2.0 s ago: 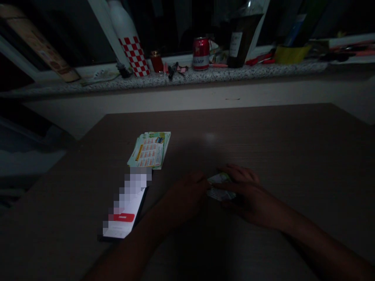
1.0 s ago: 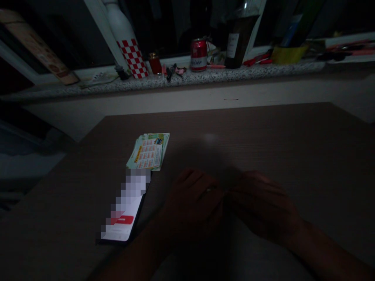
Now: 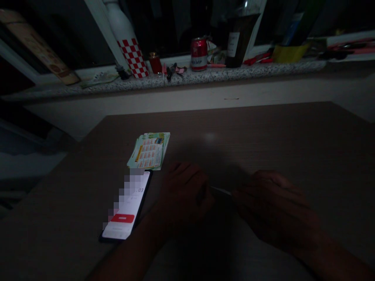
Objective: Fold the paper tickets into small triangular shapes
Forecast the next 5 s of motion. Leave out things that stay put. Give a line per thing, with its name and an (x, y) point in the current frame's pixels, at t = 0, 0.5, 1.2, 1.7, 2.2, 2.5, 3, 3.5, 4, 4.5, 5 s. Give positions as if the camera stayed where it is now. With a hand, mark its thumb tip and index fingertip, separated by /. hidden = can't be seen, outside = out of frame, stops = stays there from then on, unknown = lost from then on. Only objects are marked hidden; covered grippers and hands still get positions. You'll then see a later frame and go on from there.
folded printed paper ticket: (222, 190) (229, 179) (224, 196) (222, 192) (226, 189) (226, 191) (225, 194) (219, 194) (215, 195) stops
left hand: (205, 188)/(205, 189) (205, 181)/(203, 168) (220, 191)/(224, 187) (217, 190)/(212, 167) (220, 203)/(232, 188) (216, 200)/(228, 189) (215, 199)/(226, 192) (208, 194)/(216, 190) (208, 193)/(214, 191) (204, 204)/(213, 201) (205, 205)/(210, 205)
right hand: (236, 201)/(233, 202) (250, 183)/(247, 180) (238, 183)/(236, 180) (235, 184)/(231, 184) (235, 178)/(231, 179) (234, 181)/(230, 181) (234, 183)/(228, 183) (230, 189)/(224, 186) (228, 195)/(224, 198) (227, 201)/(218, 196) (227, 202)/(218, 193)

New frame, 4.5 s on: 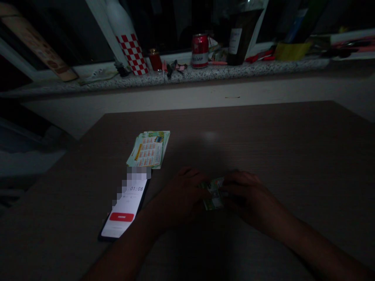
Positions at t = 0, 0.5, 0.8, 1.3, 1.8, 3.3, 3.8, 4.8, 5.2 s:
left hand: (204, 204)/(213, 201) (205, 204)/(210, 204) (207, 201)/(210, 203) (209, 191)/(207, 193) (209, 190)/(207, 191) (211, 188)/(206, 192) (212, 188)/(206, 191) (212, 193)/(203, 190) (218, 197)/(204, 191)

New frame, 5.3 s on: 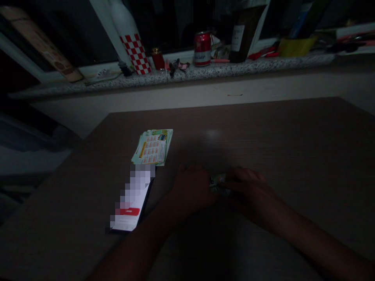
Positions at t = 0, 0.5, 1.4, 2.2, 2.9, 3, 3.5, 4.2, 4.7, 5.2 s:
folded printed paper ticket: (219, 184) (216, 186) (225, 191) (226, 189) (227, 187) (228, 186) (232, 190) (238, 196) (239, 195) (231, 185)
left hand: (220, 192)/(207, 187) (197, 185)/(196, 185) (223, 193)/(222, 195) (227, 198)/(225, 202) (203, 186)/(203, 187) (203, 186)/(203, 186) (222, 194)/(226, 194) (236, 209)/(235, 211) (238, 216)/(239, 217) (226, 205)/(227, 206)
right hand: (228, 197)/(218, 187) (228, 198)/(218, 187) (233, 196)/(228, 193) (236, 204)/(231, 206) (246, 193)/(242, 193) (246, 191)/(242, 190) (244, 194)/(240, 194) (244, 199)/(247, 206) (250, 188)/(249, 191) (253, 177)/(256, 181)

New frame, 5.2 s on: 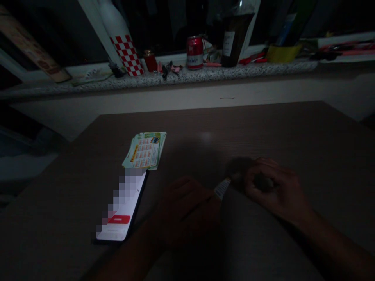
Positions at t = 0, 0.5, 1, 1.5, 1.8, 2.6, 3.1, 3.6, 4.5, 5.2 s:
folded printed paper ticket: (222, 189) (219, 175) (212, 177) (221, 188) (221, 190) (220, 188) (223, 192) (228, 194) (237, 216) (227, 202)
left hand: (217, 211)/(219, 211) (223, 200)/(224, 191) (222, 200)/(227, 188) (219, 196)/(217, 200) (221, 200)/(216, 203) (202, 186)/(201, 189) (215, 194)/(216, 193) (223, 199)/(223, 201) (233, 217)/(220, 223) (222, 217)/(219, 225)
right hand: (245, 180)/(247, 184) (229, 201)/(225, 195) (233, 190)/(226, 187) (229, 198)/(223, 198) (229, 200)/(225, 207) (233, 196)/(230, 197) (231, 196)/(228, 197) (234, 198)/(235, 201) (232, 208)/(235, 216) (244, 193)/(245, 199)

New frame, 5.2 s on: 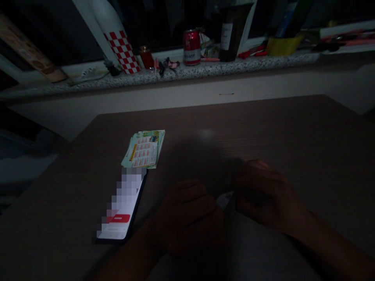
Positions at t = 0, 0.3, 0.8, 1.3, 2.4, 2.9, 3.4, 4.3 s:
folded printed paper ticket: (224, 200) (217, 187) (208, 175) hidden (222, 192) (222, 197) (222, 192) (219, 194)
left hand: (219, 215)/(216, 223) (210, 198)/(209, 207) (221, 197)/(225, 189) (220, 197)/(219, 200) (204, 189)/(204, 190) (215, 199)/(214, 201) (201, 186)/(201, 188) (216, 187)/(220, 191)
right hand: (241, 191)/(242, 197) (238, 187)/(236, 189) (230, 190)/(217, 184) (229, 197)/(226, 197) (241, 197)/(236, 203) (230, 202)/(228, 206) (241, 197)/(235, 201) (223, 186)/(220, 176)

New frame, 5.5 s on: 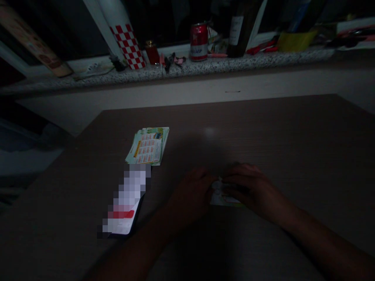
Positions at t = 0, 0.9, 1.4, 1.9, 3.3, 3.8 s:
left hand: (212, 191)/(221, 185) (218, 208)/(221, 196) (213, 204)/(220, 198) (217, 195)/(220, 194) (214, 192)/(213, 192) (214, 192)/(214, 191)
right hand: (226, 191)/(221, 185) (233, 207)/(224, 201) (231, 201)/(226, 202) (229, 196)/(220, 192) (226, 195)/(223, 197) (223, 197)/(220, 195)

